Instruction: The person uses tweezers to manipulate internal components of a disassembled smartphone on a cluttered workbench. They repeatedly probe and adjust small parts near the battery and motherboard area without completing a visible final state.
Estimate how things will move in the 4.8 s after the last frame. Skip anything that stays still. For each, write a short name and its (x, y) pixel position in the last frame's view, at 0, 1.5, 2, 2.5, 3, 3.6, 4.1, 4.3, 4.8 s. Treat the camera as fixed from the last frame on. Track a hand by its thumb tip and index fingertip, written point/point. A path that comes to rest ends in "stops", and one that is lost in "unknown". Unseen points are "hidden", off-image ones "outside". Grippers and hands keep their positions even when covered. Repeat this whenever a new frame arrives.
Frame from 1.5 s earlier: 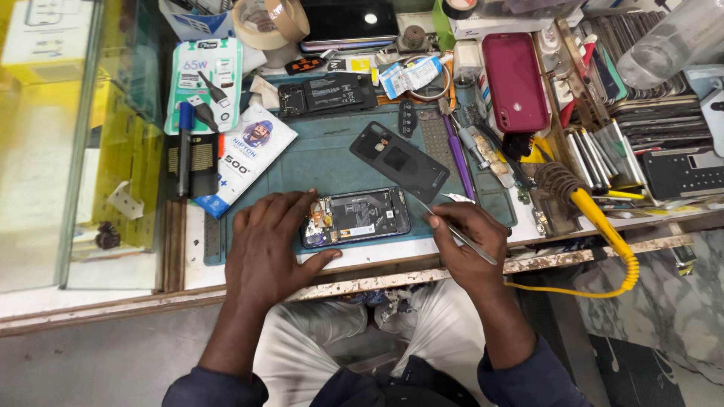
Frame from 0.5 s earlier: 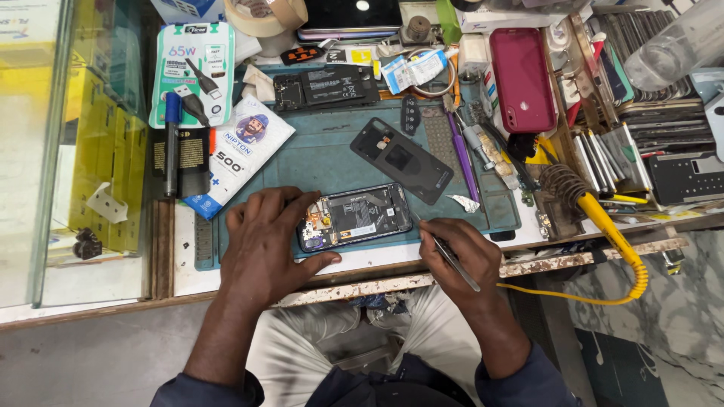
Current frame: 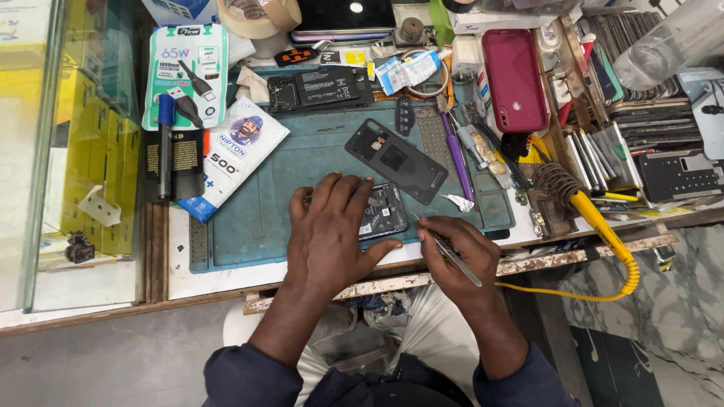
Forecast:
metal tweezers: (451, 256) (464, 232) (466, 223) (466, 224) (462, 231) (459, 240) (451, 246) (455, 246) (460, 246)
right hand: (424, 232)/(426, 219) (430, 220)/(430, 212) (429, 216)/(428, 211) (430, 219)/(429, 215) (426, 219)/(426, 213) (426, 224)/(427, 214) stops

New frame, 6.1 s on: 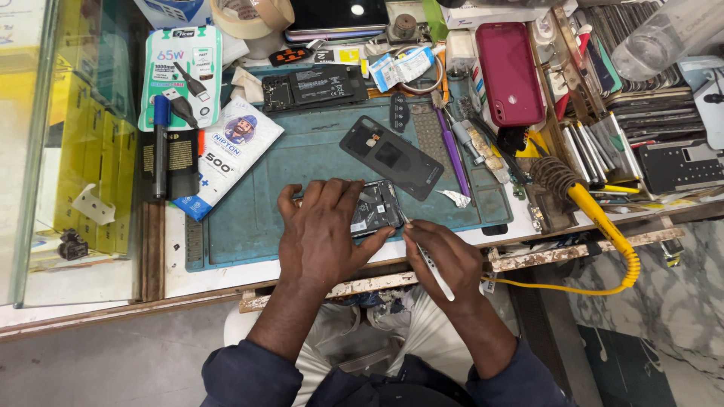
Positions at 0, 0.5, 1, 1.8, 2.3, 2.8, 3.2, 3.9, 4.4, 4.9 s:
metal tweezers: (429, 261) (442, 264) (441, 268) (441, 268) (458, 282) (452, 329) (486, 232) (458, 124) (454, 219) (457, 219)
small white paper scrap: (456, 198) (456, 198) (456, 198) (456, 198) (456, 198) (456, 198) (458, 198) (459, 129) (431, 145) (431, 145)
left hand: (389, 231)/(356, 181) (388, 232)/(356, 184) (389, 232)/(357, 183) (390, 233)/(357, 182) (395, 256)/(387, 223) (388, 337)/(383, 331) (297, 249)/(284, 261) (318, 252)/(287, 198) (321, 253)/(288, 197) (315, 251)/(281, 197)
right hand: (407, 237)/(409, 227) (416, 239)/(421, 229) (412, 242)/(420, 234) (416, 241)/(421, 232) (429, 267)/(436, 253) (442, 344)/(423, 319) (454, 224)/(465, 201) (450, 138)/(452, 125) (438, 206)/(441, 196) (441, 203)/(443, 196)

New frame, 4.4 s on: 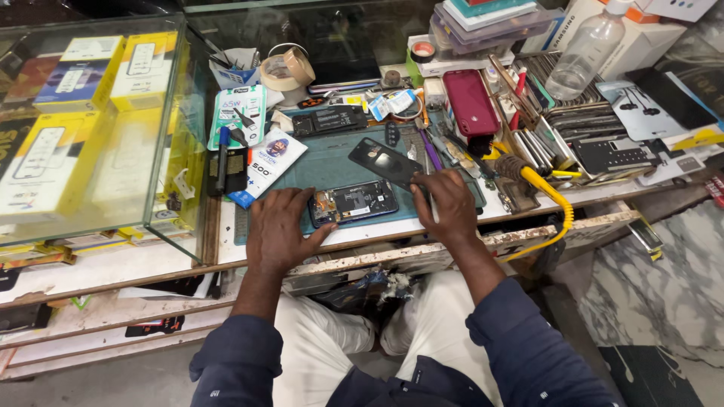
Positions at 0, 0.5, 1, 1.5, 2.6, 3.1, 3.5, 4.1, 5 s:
metal tweezers: (430, 194) (432, 194) (432, 195) (430, 193) (436, 191) (454, 171) (419, 159) (408, 163) (397, 170)
left hand: (335, 227)/(310, 188) (330, 226)/(305, 187) (321, 215)/(304, 187) (308, 205)/(303, 187) (337, 227)/(311, 185) stops
right hand: (417, 186)/(418, 178) (419, 183)/(419, 178) (420, 183)/(420, 178) (424, 183)/(419, 174) (423, 182)/(421, 173) (442, 167)/(440, 150) (399, 160)/(397, 146) (386, 170)/(382, 162) (376, 181)/(372, 173)

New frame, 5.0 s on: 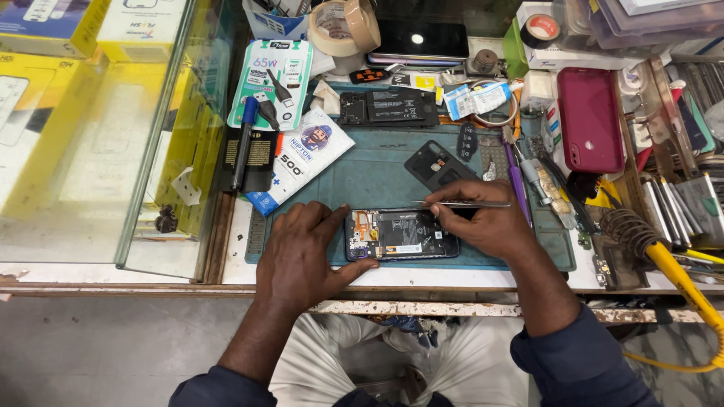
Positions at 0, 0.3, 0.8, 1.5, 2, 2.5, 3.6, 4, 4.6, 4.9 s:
metal tweezers: (464, 203) (462, 204) (441, 202) (439, 203) (446, 202) (439, 204) (437, 207) (441, 207) (438, 209) (438, 212)
right hand: (433, 211)/(430, 199) (432, 212)/(431, 201) (415, 210)/(411, 199) (413, 212)/(410, 202) (417, 210)/(415, 202) (415, 212)/(412, 202) (412, 216)/(406, 203) (415, 214)/(410, 204) (412, 217)/(406, 205) (414, 222)/(410, 204)

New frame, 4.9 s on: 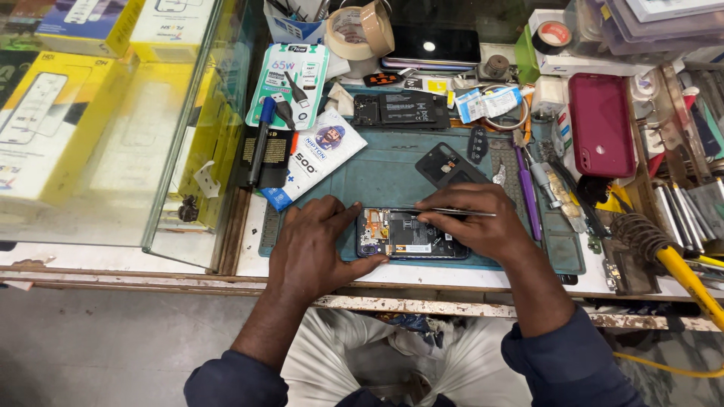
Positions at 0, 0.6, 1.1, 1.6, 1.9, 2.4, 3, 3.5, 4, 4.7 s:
metal tweezers: (449, 211) (453, 218) (447, 215) (458, 214) (456, 211) (449, 211) (444, 212) (454, 209) (422, 208) (418, 210)
right hand: (425, 220)/(422, 203) (429, 224)/(425, 211) (422, 222)/(421, 210) (424, 220)/(424, 203) (423, 217)/(426, 205) (417, 218)/(423, 208) (414, 218)/(421, 209) (421, 215)/(426, 204) (403, 216)/(404, 207) (404, 207)/(407, 197)

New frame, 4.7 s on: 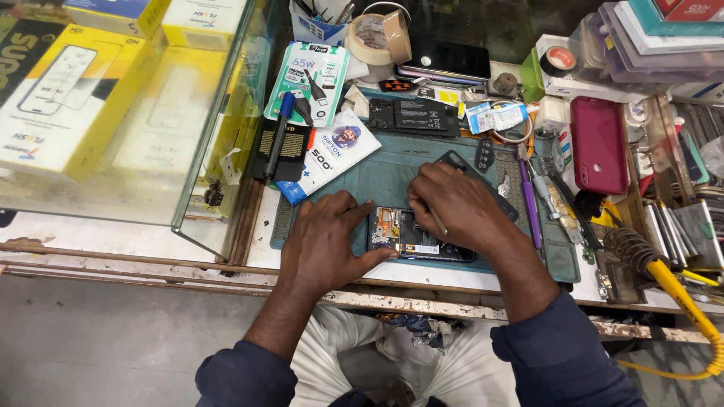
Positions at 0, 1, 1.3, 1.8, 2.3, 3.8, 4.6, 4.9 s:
metal tweezers: (431, 211) (509, 207) (510, 209) (516, 222) (516, 224) (472, 217) stops
right hand: (418, 207)/(421, 198) (480, 208)/(472, 191) (488, 208)/(482, 195) (487, 223)/(488, 210) (489, 224)/(488, 213) (445, 219)/(447, 208) stops

